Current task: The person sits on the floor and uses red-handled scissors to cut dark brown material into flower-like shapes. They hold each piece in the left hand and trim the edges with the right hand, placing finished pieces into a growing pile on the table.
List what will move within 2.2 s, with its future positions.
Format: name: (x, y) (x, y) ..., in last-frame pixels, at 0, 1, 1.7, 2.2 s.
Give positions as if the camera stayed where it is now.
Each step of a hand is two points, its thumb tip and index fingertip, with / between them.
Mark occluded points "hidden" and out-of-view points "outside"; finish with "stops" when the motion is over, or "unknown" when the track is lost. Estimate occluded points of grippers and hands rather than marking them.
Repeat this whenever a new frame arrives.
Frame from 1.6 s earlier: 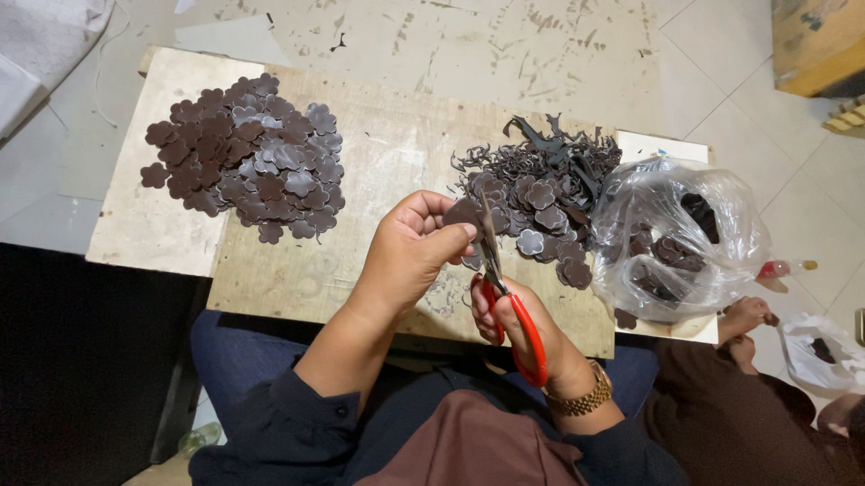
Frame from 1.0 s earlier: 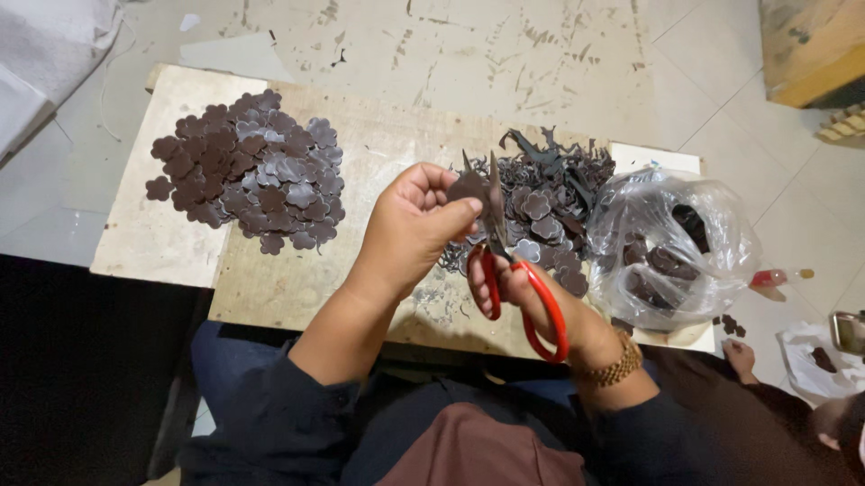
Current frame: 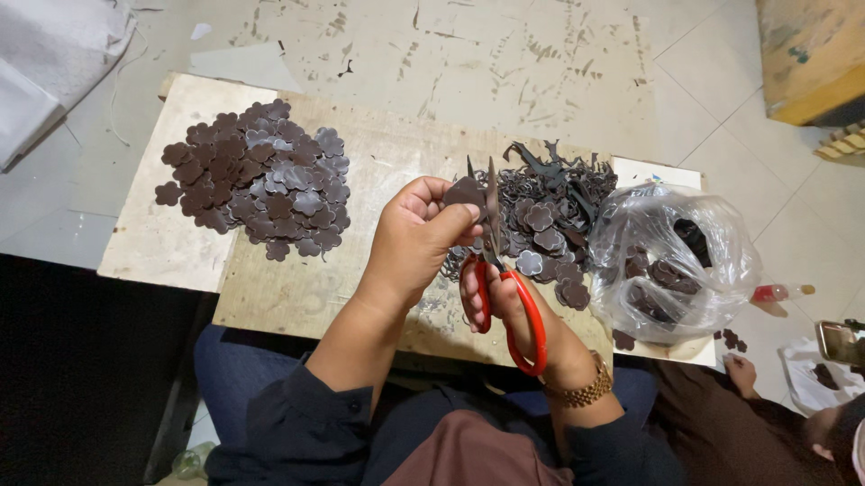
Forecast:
right hand: (506, 279)/(473, 304) (515, 287)/(483, 303) (513, 303)/(470, 299) (507, 304)/(466, 296)

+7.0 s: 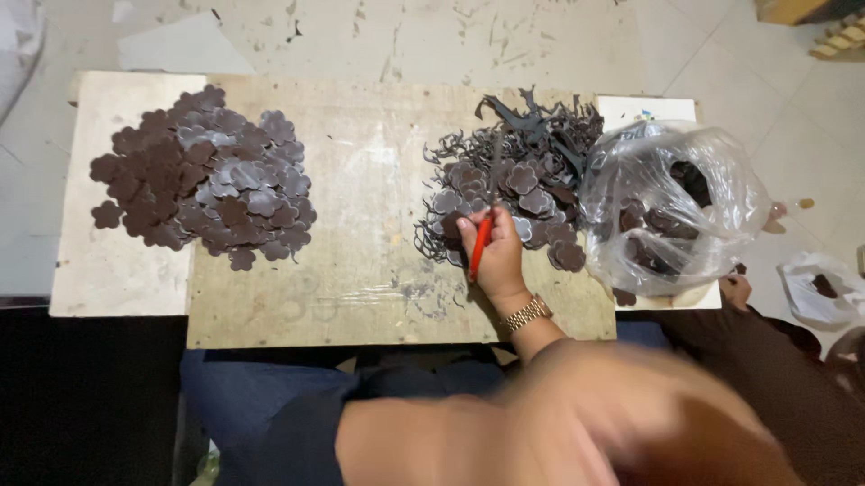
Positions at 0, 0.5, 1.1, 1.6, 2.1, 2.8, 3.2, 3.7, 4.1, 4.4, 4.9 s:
red-handled scissors: (488, 209) (561, 194) (517, 235) (485, 256) (488, 261) (485, 260) (486, 259) (487, 261) stops
dark brown flower cutout: (454, 225) (479, 222) (454, 192) (453, 190) (454, 204) stops
left hand: (700, 470)/(726, 479) (475, 210)/(464, 187) (450, 197)/(447, 191) (450, 199)/(443, 196) (452, 211)/(450, 204) (456, 212)/(453, 204) (455, 209)/(449, 202) (458, 217)/(459, 210) stops
right hand: (459, 216)/(474, 209) (500, 214)/(516, 211) (485, 267)/(492, 245) (488, 294)/(455, 273) (517, 297)/(458, 292) (516, 291)/(459, 294) (511, 297)/(465, 298) (522, 300)/(464, 301) (508, 296)/(468, 294) (522, 303)/(462, 297) (529, 315)/(462, 302)

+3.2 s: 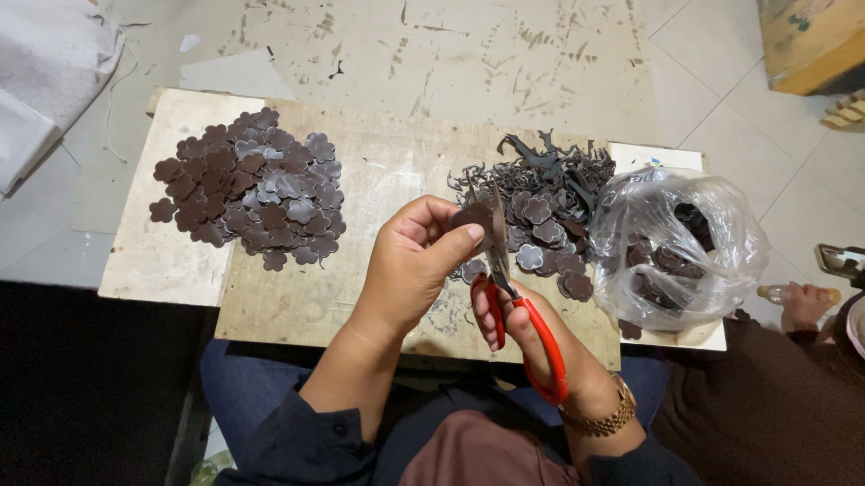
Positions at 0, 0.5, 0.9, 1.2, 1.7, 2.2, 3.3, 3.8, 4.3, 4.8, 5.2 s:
dark brown flower cutout: (472, 224) (474, 228) (472, 226) (473, 225) (474, 228) (470, 228) (473, 231) (484, 235) stops
left hand: (474, 228)/(468, 223) (476, 236)/(476, 231) (477, 229)/(478, 227) (476, 230)/(477, 224) (474, 232)/(473, 227) (472, 233)/(468, 230) (478, 235)/(473, 230) (484, 238)/(486, 236) (489, 240)/(485, 234) (494, 241)/(485, 245) (493, 237)/(481, 241)
right hand: (520, 311)/(476, 314) (530, 314)/(474, 316) (517, 310)/(479, 311) (530, 316)/(473, 312) (536, 327)/(473, 316) (530, 315)/(477, 320) (520, 313)/(478, 315) (541, 318)/(483, 326) (529, 312)/(482, 320) (521, 303)/(484, 313) (510, 291)/(486, 307)

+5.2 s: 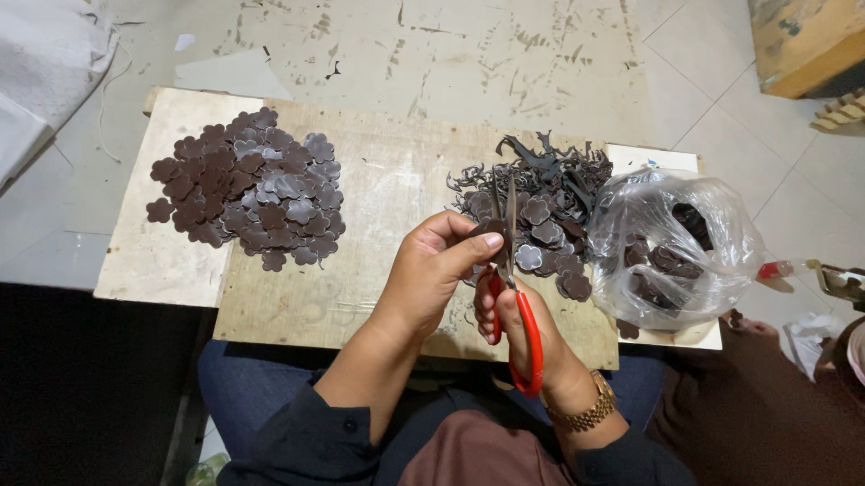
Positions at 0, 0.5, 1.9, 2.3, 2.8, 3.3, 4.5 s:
dark brown flower cutout: (489, 239) (487, 242) (479, 239) (483, 244) (471, 237) (462, 227) hidden
left hand: (493, 238)/(481, 241) (480, 229)/(482, 227) (473, 228)/(474, 224) (477, 232)/(475, 228) (464, 228)/(464, 219) (469, 236)/(474, 216) (477, 235)/(474, 231)
right hand: (510, 291)/(485, 308) (519, 310)/(474, 313) (502, 296)/(487, 316) (506, 300)/(481, 312) (506, 295)/(484, 315) (479, 298)/(484, 283) (514, 323)/(466, 299)

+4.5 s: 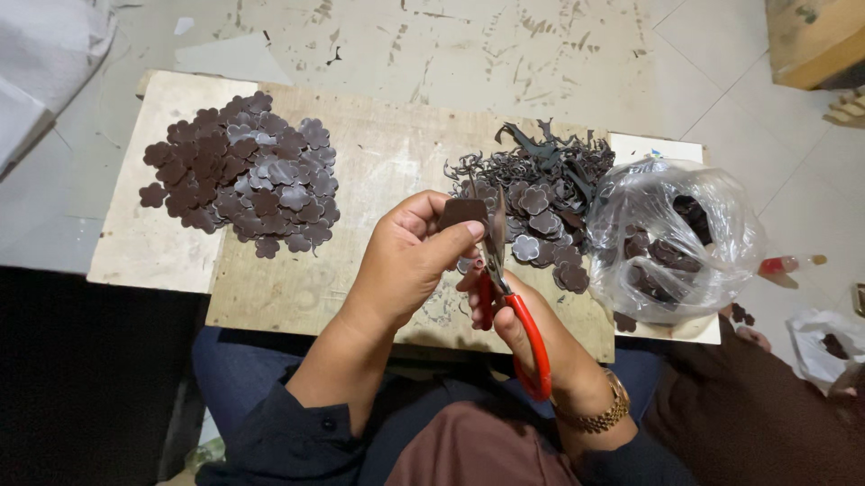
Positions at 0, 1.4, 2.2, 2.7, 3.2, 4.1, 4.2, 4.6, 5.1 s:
red-handled scissors: (495, 275) (494, 271) (490, 274) (491, 273) (498, 274) (461, 237) (467, 240) (498, 245) (484, 278)
dark brown flower cutout: (464, 216) (467, 214) (462, 218) (460, 212) (456, 205) (466, 222) (469, 223) (480, 223) (457, 218)
left hand: (473, 224)/(470, 220) (472, 224)/(466, 211) (470, 230)/(464, 217) (465, 223)/(460, 211) (457, 214)/(453, 205) (464, 228)/(465, 223) (466, 230)/(470, 224) (469, 230)/(472, 222) (453, 222)/(449, 217)
right hand: (507, 313)/(461, 289) (504, 300)/(476, 313) (503, 310)/(470, 315) (500, 294)/(479, 314) (564, 298)/(472, 329) (539, 249)/(534, 236) (510, 267)/(498, 254) (498, 286)/(479, 283) (508, 323)/(460, 294)

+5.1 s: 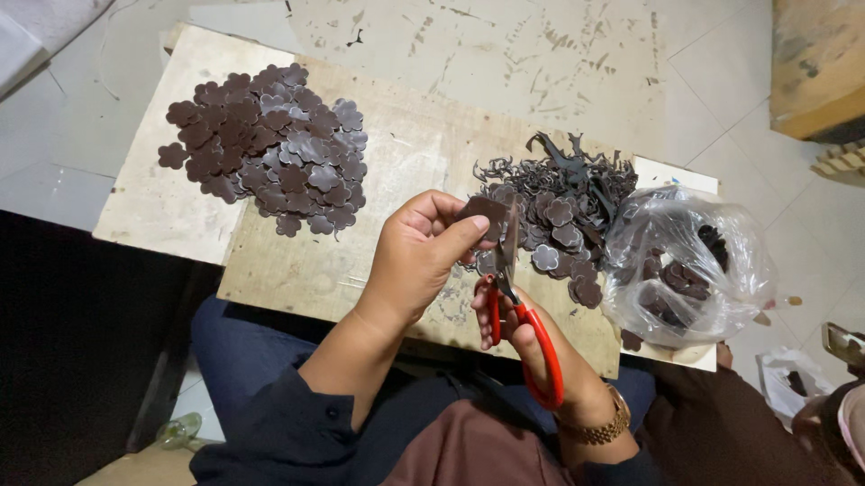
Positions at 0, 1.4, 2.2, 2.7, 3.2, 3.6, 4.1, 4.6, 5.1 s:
dark brown flower cutout: (484, 219) (482, 225) (494, 243) (503, 247) (499, 246) (502, 247) (487, 237) (475, 233) (471, 229)
left hand: (479, 222)/(475, 217) (483, 234)/(475, 226) (497, 245)/(491, 245) (507, 252)/(501, 257) (505, 248)/(498, 251) (506, 250)/(499, 255) (488, 232)/(491, 232) (481, 232)/(486, 226) (484, 235)/(481, 221)
right hand: (530, 330)/(473, 294) (525, 327)/(491, 325) (544, 324)/(483, 326) (537, 314)/(486, 304) (532, 306)/(495, 320) (536, 306)/(492, 317) (532, 308)/(486, 324) (521, 317)/(470, 302) (515, 312)/(473, 301)

